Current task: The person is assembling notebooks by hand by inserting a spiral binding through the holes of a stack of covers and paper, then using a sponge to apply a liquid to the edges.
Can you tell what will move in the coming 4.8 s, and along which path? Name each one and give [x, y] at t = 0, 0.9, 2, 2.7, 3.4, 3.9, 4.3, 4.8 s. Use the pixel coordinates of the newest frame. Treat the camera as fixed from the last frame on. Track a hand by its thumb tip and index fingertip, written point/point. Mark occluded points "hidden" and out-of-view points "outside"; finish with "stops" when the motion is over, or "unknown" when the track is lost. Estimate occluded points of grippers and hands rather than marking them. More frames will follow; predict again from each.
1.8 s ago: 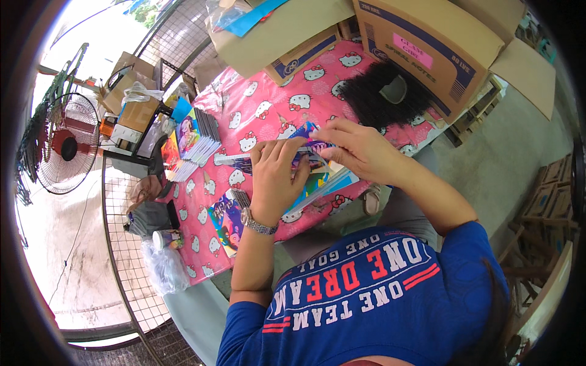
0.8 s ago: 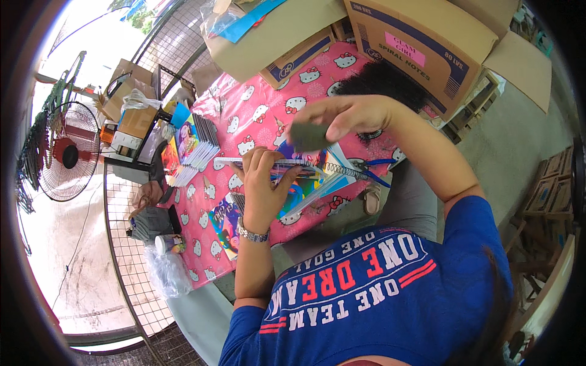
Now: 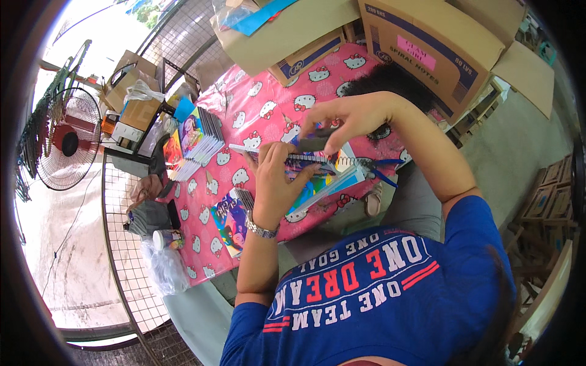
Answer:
Glam Girl notebook: [286, 161] [302, 159] [296, 156] [300, 161] [296, 147] [284, 133] [289, 129] [280, 136]
black spiral coil: [330, 160] [328, 155] [308, 145] [308, 152] [295, 134] [274, 120] [276, 122] [271, 129]
dark green sponge: [313, 144] [308, 138] [271, 140] [271, 147] [395, 97] stops
blue-handled pliers: [381, 168] [381, 168] [381, 168] [381, 168] [376, 169] [384, 174] [291, 178] [277, 189]
left hand: [313, 168]/[295, 151] [303, 165]/[287, 149] [270, 160]/[261, 154] [268, 166]/[261, 159] [264, 156]/[258, 148] [259, 154]/[258, 150] [259, 157]/[260, 153] [259, 167]/[257, 161]
right hand: [329, 155]/[306, 145] [316, 140]/[295, 133] [284, 144]/[269, 141] [279, 148]/[267, 149] [380, 177]/[378, 158] [386, 185]/[388, 161] [303, 192]/[290, 153] [286, 195]/[278, 180]

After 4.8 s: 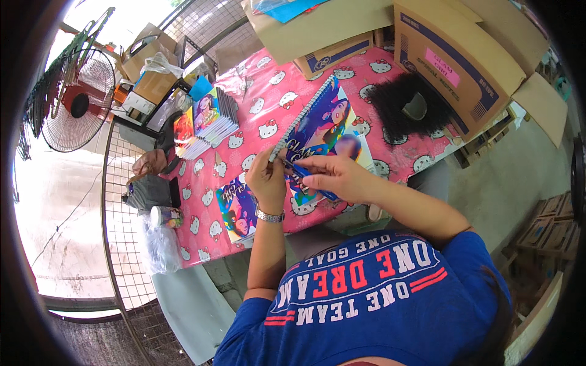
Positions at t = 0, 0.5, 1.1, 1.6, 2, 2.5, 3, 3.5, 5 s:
Glam Girl notebook: [313, 124] [236, 206] stops
Glam Girl notebook: [337, 154] [337, 154] [337, 154] [331, 158] [335, 154] [346, 139] [320, 146] [322, 149] [272, 171]
black spiral coil: [303, 115] [252, 200] [252, 195] stops
black spiral coil: hidden hidden hidden hidden [373, 110] [366, 130] [353, 140] [353, 153] [367, 163]
dark green sponge: [415, 107] [415, 107] [415, 107] [415, 107] [415, 107] [415, 107] [415, 107] [415, 107] [352, 141]
blue-handled pliers: [305, 176] [381, 167] stops
left hand: [278, 153]/[278, 147] [219, 228]/[216, 225] [226, 241]/[223, 241] [319, 135]/[316, 123] [313, 131]/[310, 122] [314, 148]/[320, 136] [329, 148]/[327, 137] [337, 153]/[340, 138] [345, 162]/[328, 142]
right hand: [306, 185]/[298, 169] [382, 174]/[382, 157] [383, 121]/[385, 115] [390, 102]/[391, 99] [384, 116]/[376, 106] [365, 136]/[358, 128] [371, 135]/[352, 133] [355, 154]/[352, 135] [366, 151]/[341, 140]

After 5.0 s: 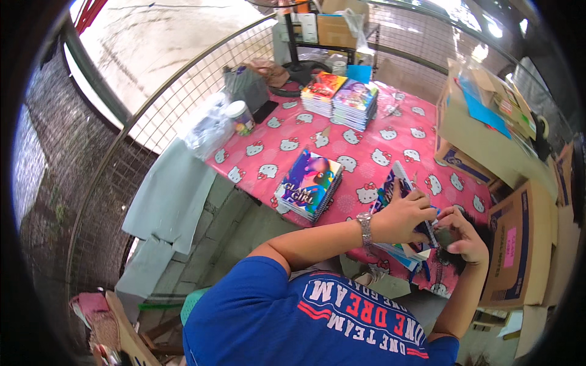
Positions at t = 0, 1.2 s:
Glam Girl notebook: [405, 203] [402, 215]
black spiral coil: [437, 256] [449, 257]
dark green sponge: [445, 236] [444, 223]
left hand: [422, 241]/[428, 219] [416, 229]/[416, 210]
right hand: [451, 251]/[438, 227] [447, 232]/[430, 215]

